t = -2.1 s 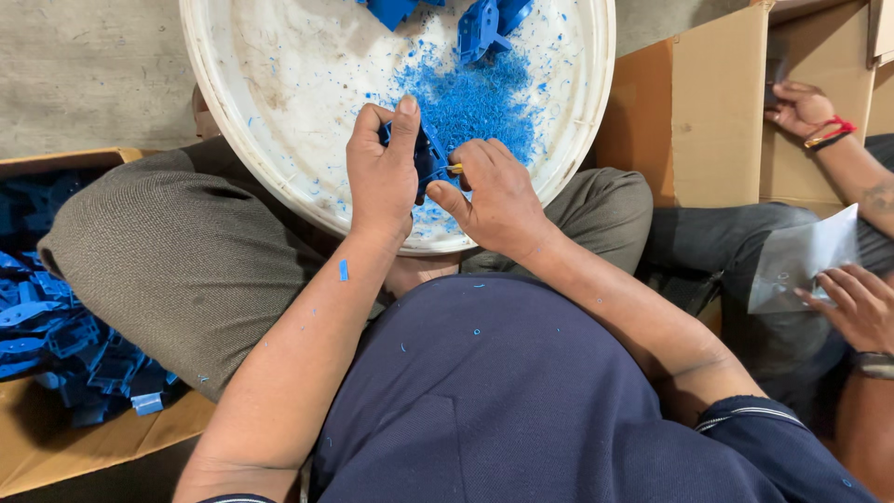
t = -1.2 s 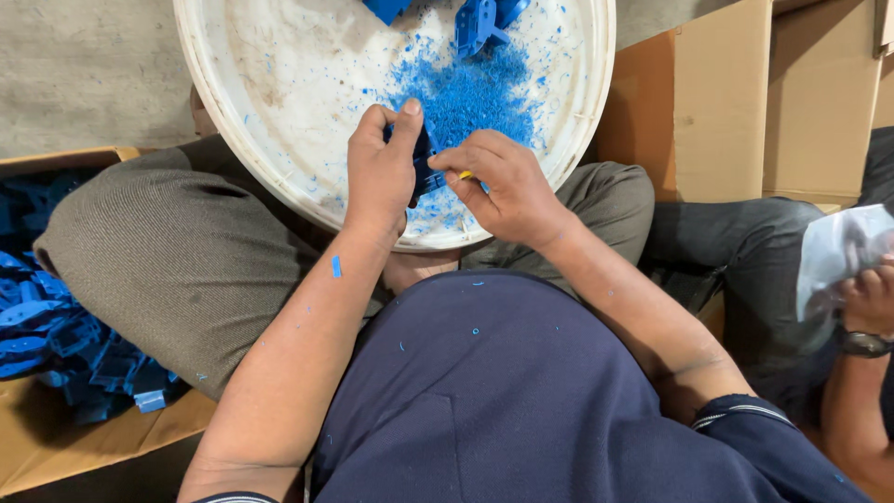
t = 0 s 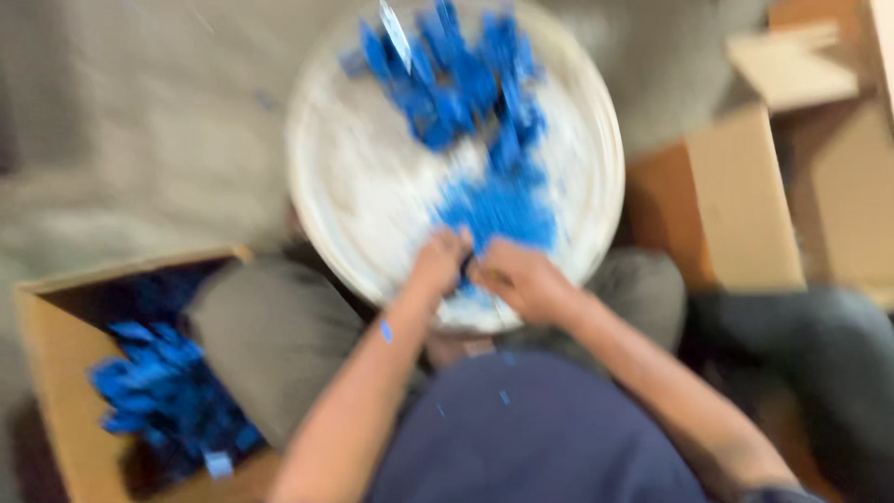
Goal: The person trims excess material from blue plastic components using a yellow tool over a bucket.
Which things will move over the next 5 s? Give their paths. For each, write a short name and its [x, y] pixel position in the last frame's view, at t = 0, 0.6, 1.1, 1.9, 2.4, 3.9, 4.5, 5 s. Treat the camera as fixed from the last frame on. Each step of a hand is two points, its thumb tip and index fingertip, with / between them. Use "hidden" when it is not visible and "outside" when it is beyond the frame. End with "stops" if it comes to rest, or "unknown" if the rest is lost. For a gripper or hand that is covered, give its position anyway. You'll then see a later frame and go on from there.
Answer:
blue plastic component: [465, 265] [476, 283] [504, 271] [407, 210] [460, 241] [465, 258] stops
yellow utility knife: hidden [519, 260] [528, 248] [523, 315] [507, 258] [489, 281] [501, 279] [488, 261]
left hand: [474, 232]/[466, 242] [471, 251]/[467, 268] [499, 254]/[503, 263] [381, 183]/[417, 190] [448, 209]/[445, 220] [453, 230]/[446, 244] [443, 228]/[437, 245] [449, 224]/[444, 244]
right hand: [474, 280]/[484, 280] [499, 272]/[506, 261] [513, 258]/[510, 249] [518, 297]/[497, 270] [508, 276]/[486, 232] [512, 298]/[485, 275] [511, 294]/[491, 265] [515, 289]/[492, 264]

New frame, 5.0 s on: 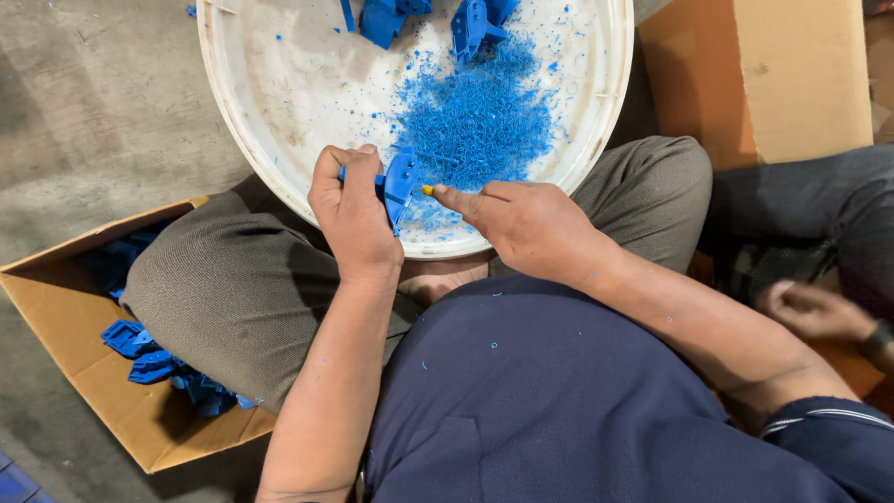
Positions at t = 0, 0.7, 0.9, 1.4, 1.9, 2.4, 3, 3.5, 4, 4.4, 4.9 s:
yellow utility knife: [432, 190] [438, 211] [448, 198] [443, 220] [447, 200] [438, 215] [445, 210] [453, 209] [437, 198] [440, 221] [436, 221]
left hand: [369, 148]/[368, 179] [373, 145]/[373, 175] [374, 146]/[373, 176] [384, 149]/[380, 148] [374, 145]/[367, 164] [388, 155]/[377, 168] [389, 160]/[377, 173] stops
right hand: [473, 221]/[436, 195] [467, 225]/[439, 196] [473, 220]/[449, 190] [469, 236]/[442, 205] [469, 221]/[448, 187] [463, 230]/[436, 208] [469, 227]/[445, 200] [474, 229]/[452, 198] [474, 223]/[445, 196] [474, 241]/[443, 215] [473, 243]/[443, 214]

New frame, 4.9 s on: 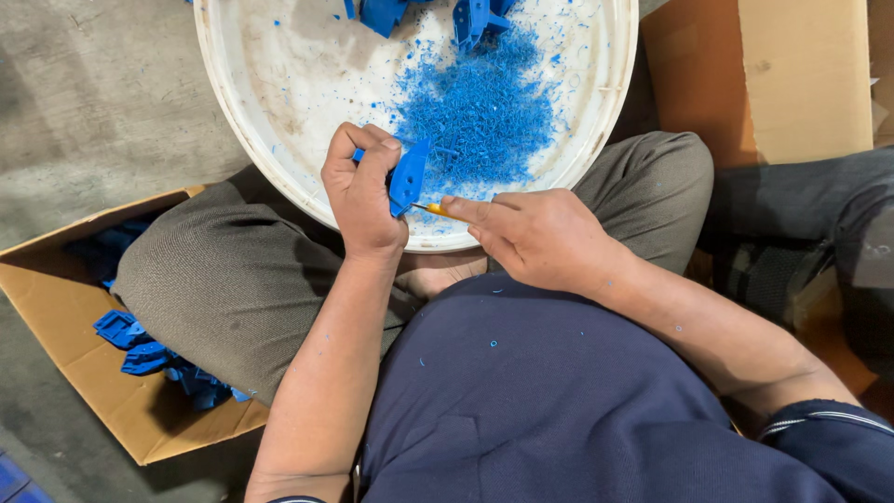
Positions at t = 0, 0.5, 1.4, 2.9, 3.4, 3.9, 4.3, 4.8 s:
blue plastic component: [407, 177] [408, 177] [402, 189] [418, 200] [417, 192] [424, 185] [417, 178] [424, 188]
yellow utility knife: [439, 210] [441, 205] [475, 203] [449, 212] [447, 202] [450, 185] [473, 177] [464, 194]
left hand: [389, 147]/[378, 162] [391, 146]/[382, 161] [424, 161]/[411, 176] [448, 239]/[439, 185] [462, 220]/[438, 175] [477, 197]/[427, 162] [468, 212]/[428, 155] [471, 224]/[440, 164]
right hand: [476, 233]/[446, 203] [477, 228]/[447, 198] [494, 221]/[487, 198] [465, 223]/[461, 200] [474, 212]/[458, 189] [470, 199]/[462, 176] [481, 186]/[478, 181] [477, 203]/[479, 185]

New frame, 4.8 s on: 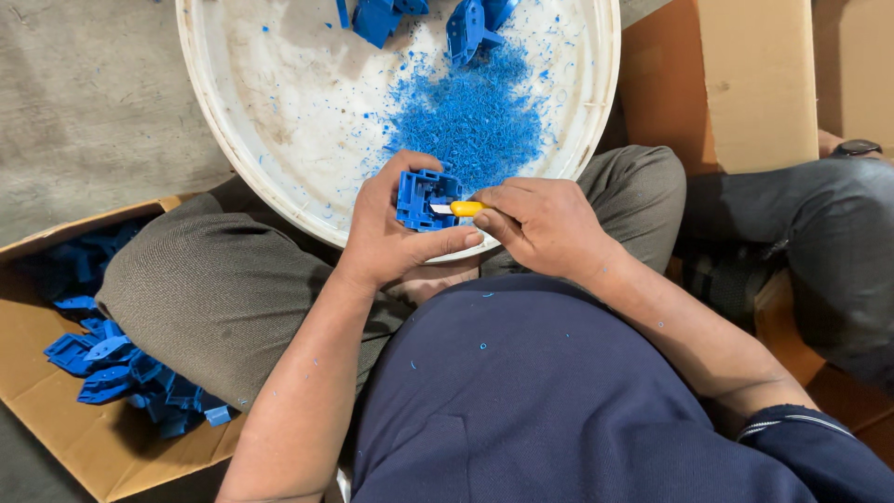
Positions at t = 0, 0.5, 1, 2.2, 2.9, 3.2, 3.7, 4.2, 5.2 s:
yellow utility knife: [464, 208] [464, 208] [465, 211] [464, 207] [463, 209] [464, 208] [462, 211] [456, 210] [451, 194]
left hand: [473, 239]/[442, 178] [471, 240]/[442, 180] [470, 242]/[442, 184] [456, 224]/[440, 182] [456, 225]/[441, 183] [456, 226]/[442, 184] [456, 227]/[445, 185] [458, 227]/[440, 186] [482, 213]/[434, 172]
right hand: [478, 218]/[478, 201] [476, 218]/[478, 205] [477, 219]/[477, 207] [476, 210]/[486, 212] [476, 210]/[487, 213] [475, 210]/[484, 214] [474, 213]/[482, 220] [467, 217]/[462, 207] [467, 198]/[463, 200]

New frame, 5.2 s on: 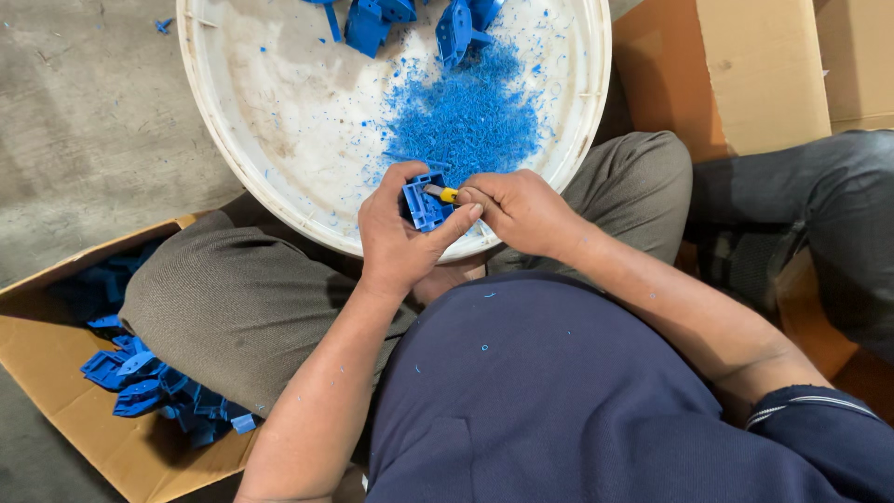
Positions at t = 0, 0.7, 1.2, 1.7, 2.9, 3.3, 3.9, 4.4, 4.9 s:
yellow utility knife: [448, 194] [450, 184] [462, 197] [460, 201] [466, 210] [459, 217] [456, 222] [455, 221] [453, 208]
left hand: [477, 211]/[428, 174] [467, 201]/[425, 174] [472, 227]/[429, 176] [473, 228]/[431, 178] [453, 236]/[433, 184] [457, 244]/[442, 191] [462, 251]/[449, 196] [462, 241]/[447, 194] [464, 231]/[440, 183]
right hand: [464, 197]/[461, 200] [458, 191]/[462, 207] [471, 203]/[461, 188] [481, 213]/[464, 186] [476, 215]/[466, 201] [466, 230]/[466, 204] [465, 230]/[468, 211] [470, 231]/[466, 211] [468, 217]/[465, 199]

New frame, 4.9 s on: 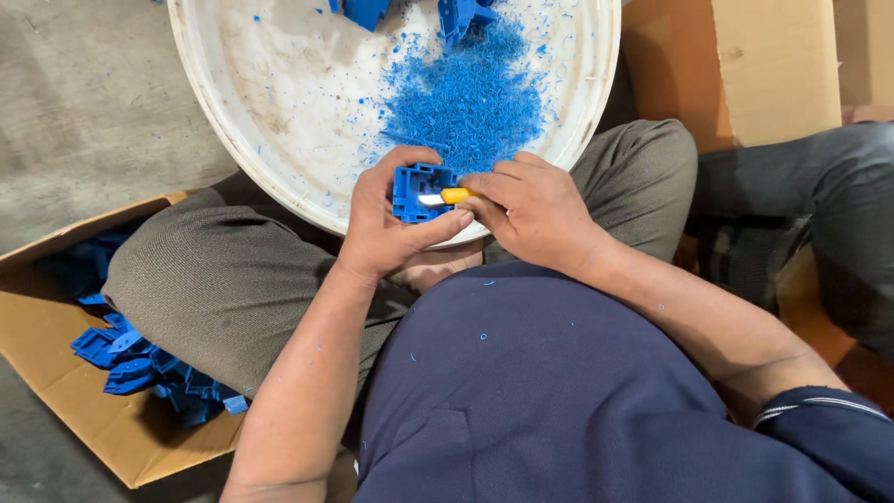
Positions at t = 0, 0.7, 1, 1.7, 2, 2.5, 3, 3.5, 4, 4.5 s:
yellow utility knife: [453, 196] [455, 212] [460, 200] [455, 205] [455, 195] [465, 188] [458, 193] [458, 191] [452, 191] [501, 159]
left hand: [464, 220]/[440, 169] [462, 234]/[447, 181] [462, 233]/[443, 175] [461, 233]/[443, 176] [461, 222]/[435, 165] [468, 221]/[431, 159] [471, 222]/[430, 165] [472, 223]/[432, 165] [470, 222]/[435, 165] [457, 230]/[420, 166]
right hand: [469, 205]/[466, 186] [468, 218]/[470, 207] [468, 207]/[470, 201] [465, 209]/[470, 199] [466, 203]/[469, 194] [473, 193]/[479, 193] [470, 201]/[469, 186] [469, 202]/[468, 187] [464, 196]/[480, 206] [504, 177]/[495, 178]

